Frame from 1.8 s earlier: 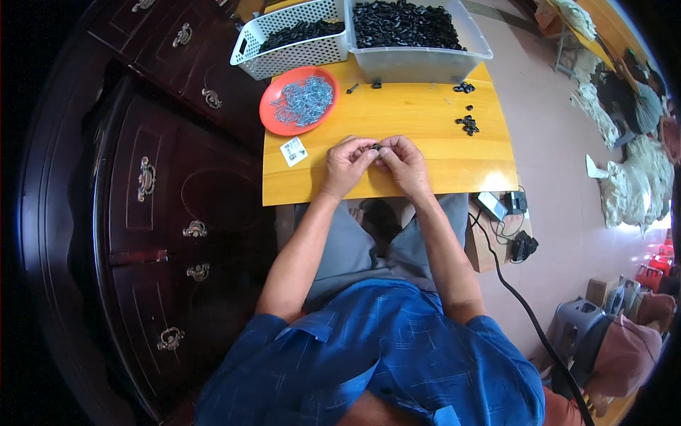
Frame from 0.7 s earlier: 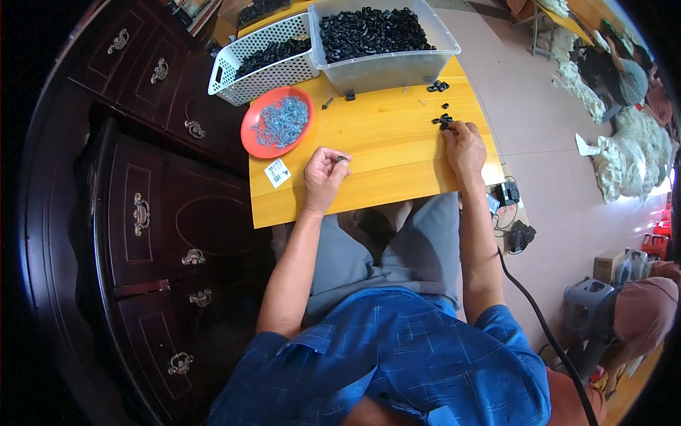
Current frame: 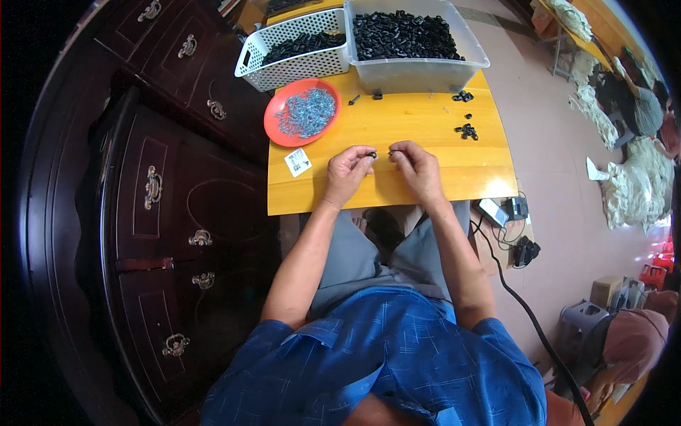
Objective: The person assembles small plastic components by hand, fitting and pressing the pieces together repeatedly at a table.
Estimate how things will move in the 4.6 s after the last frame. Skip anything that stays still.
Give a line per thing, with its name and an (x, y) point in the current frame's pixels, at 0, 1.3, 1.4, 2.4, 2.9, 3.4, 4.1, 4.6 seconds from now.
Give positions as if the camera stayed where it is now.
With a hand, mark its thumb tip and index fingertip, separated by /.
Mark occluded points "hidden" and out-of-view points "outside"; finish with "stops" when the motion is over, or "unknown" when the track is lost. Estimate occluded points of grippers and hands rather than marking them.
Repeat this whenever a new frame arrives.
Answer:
small black plastic piece: (392, 153) (381, 158) (381, 158) (376, 157) (373, 155) (371, 152) (370, 160) (371, 160)
right hand: (398, 153)/(396, 149) (387, 154)/(383, 155) (387, 154)/(383, 156) (379, 158)/(382, 158) (379, 160)/(379, 166) (378, 149)/(372, 154) (373, 157)/(365, 162) (382, 152)/(372, 159)

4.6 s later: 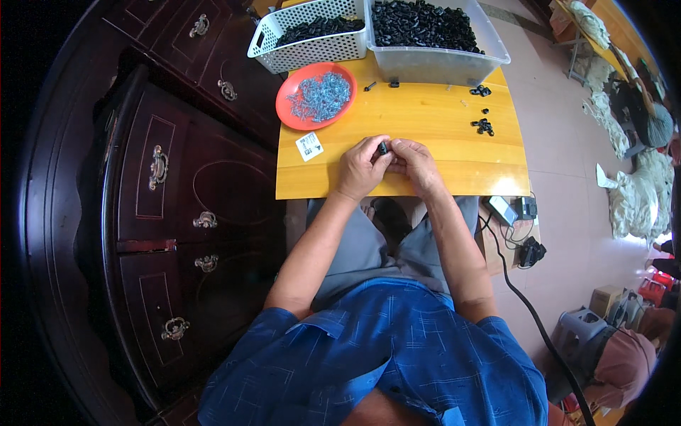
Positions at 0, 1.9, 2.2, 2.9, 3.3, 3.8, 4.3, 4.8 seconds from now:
small black plastic piece: hidden hidden hidden (483, 102) (479, 115) (473, 132) (463, 155) (461, 150)
left hand: (390, 154)/(387, 139) (313, 49)/(308, 33) (385, 149)/(387, 146) (390, 151)/(389, 149) (391, 150)/(391, 144) (442, 114)/(445, 104) (459, 107)/(459, 102) (444, 137)/(446, 137)
right hand: (396, 141)/(385, 147) (442, 139)/(440, 143) (494, 116)/(494, 113) (486, 105)/(482, 99) (504, 124)/(504, 119) (460, 154)/(465, 154) (468, 157)/(467, 157) (468, 151)/(467, 147)

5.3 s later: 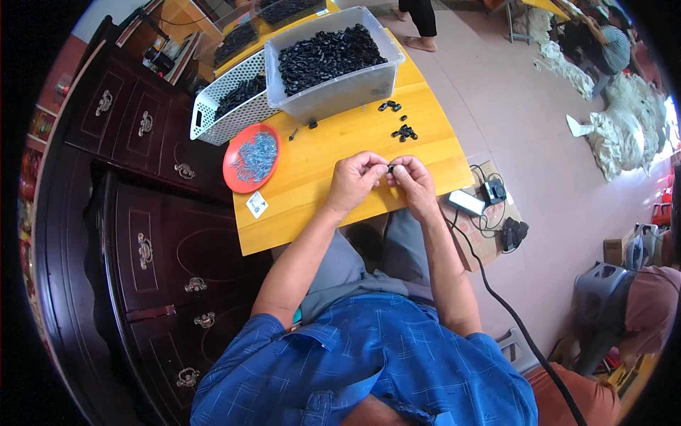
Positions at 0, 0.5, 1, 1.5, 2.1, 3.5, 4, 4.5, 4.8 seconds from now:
small black plastic piece: (389, 168) (390, 172) (394, 172) (392, 172) (380, 168) (353, 188) (354, 188) (350, 181) (344, 179)
small black plastic piece: hidden (395, 134) (395, 134) (398, 133) hidden (346, 190) (346, 187) (347, 183) (340, 181)
left hand: (383, 166)/(385, 164) (385, 171)/(385, 171) (393, 158)/(392, 155) (395, 138)/(393, 132) (345, 169)/(347, 166) (344, 189)/(345, 188) (349, 187)/(349, 188) (351, 189)/(346, 172) (348, 191)/(336, 173)
right hand: (396, 166)/(392, 163) (395, 169)/(390, 170) (398, 169)/(393, 169) (399, 170)/(394, 169) (386, 166)/(382, 168) (356, 182)/(355, 185) (356, 186)/(358, 189) (353, 181)/(353, 185) (349, 179)/(348, 184)

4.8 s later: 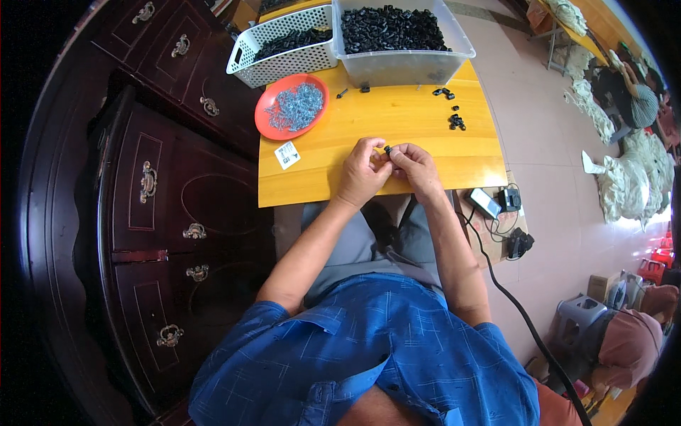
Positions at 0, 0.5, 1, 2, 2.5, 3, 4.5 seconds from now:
left hand: (389, 162)/(382, 141) (388, 162)/(385, 149) (390, 163)/(387, 152) (391, 164)/(388, 154) (389, 169)/(389, 156) (328, 86)/(326, 80) (376, 158)/(380, 159)
right hand: (393, 151)/(390, 155) (395, 151)/(391, 157) (397, 151)/(392, 157) (396, 152)/(392, 159) (390, 161)/(390, 162) (390, 166)/(391, 159) unknown

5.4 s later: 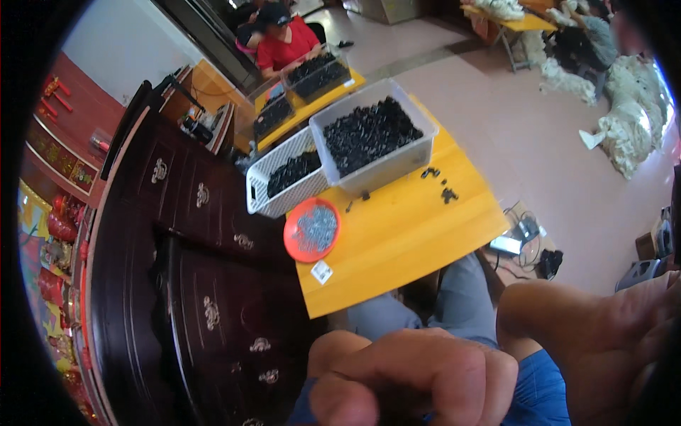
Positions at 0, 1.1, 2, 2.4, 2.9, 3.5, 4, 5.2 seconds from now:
small black plastic piece: hidden hidden hidden hidden hidden (439, 212) (425, 225) (447, 224)
left hand: (286, 389)/outside (428, 189)/(421, 172) (430, 209)/(429, 200) (413, 185)/(409, 176) (412, 194)/(408, 189) (403, 221)/(402, 219) (409, 232)/(410, 229) (436, 212)/(434, 208)

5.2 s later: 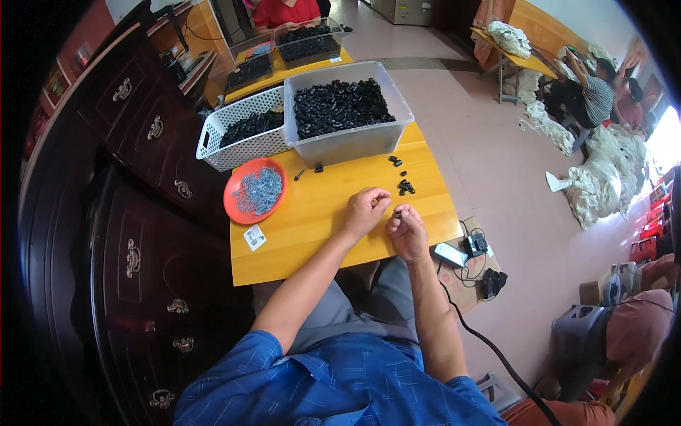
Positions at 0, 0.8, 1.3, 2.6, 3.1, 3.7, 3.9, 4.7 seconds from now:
small black plastic piece: (398, 215) (400, 213) (383, 208) (367, 222) stops
small black plastic piece: hidden hidden (366, 239) (355, 220) (359, 226) stops
left hand: (390, 201)/(388, 197) (392, 195)/(389, 193) (365, 212)/(365, 206) (351, 221)/(351, 217) (356, 227)/(356, 224) stops
right hand: (404, 210)/(398, 209) (406, 209)/(401, 209) (388, 204)/(385, 204) (370, 219)/(369, 217) (370, 223)/(367, 221) (368, 224)/(365, 223) stops

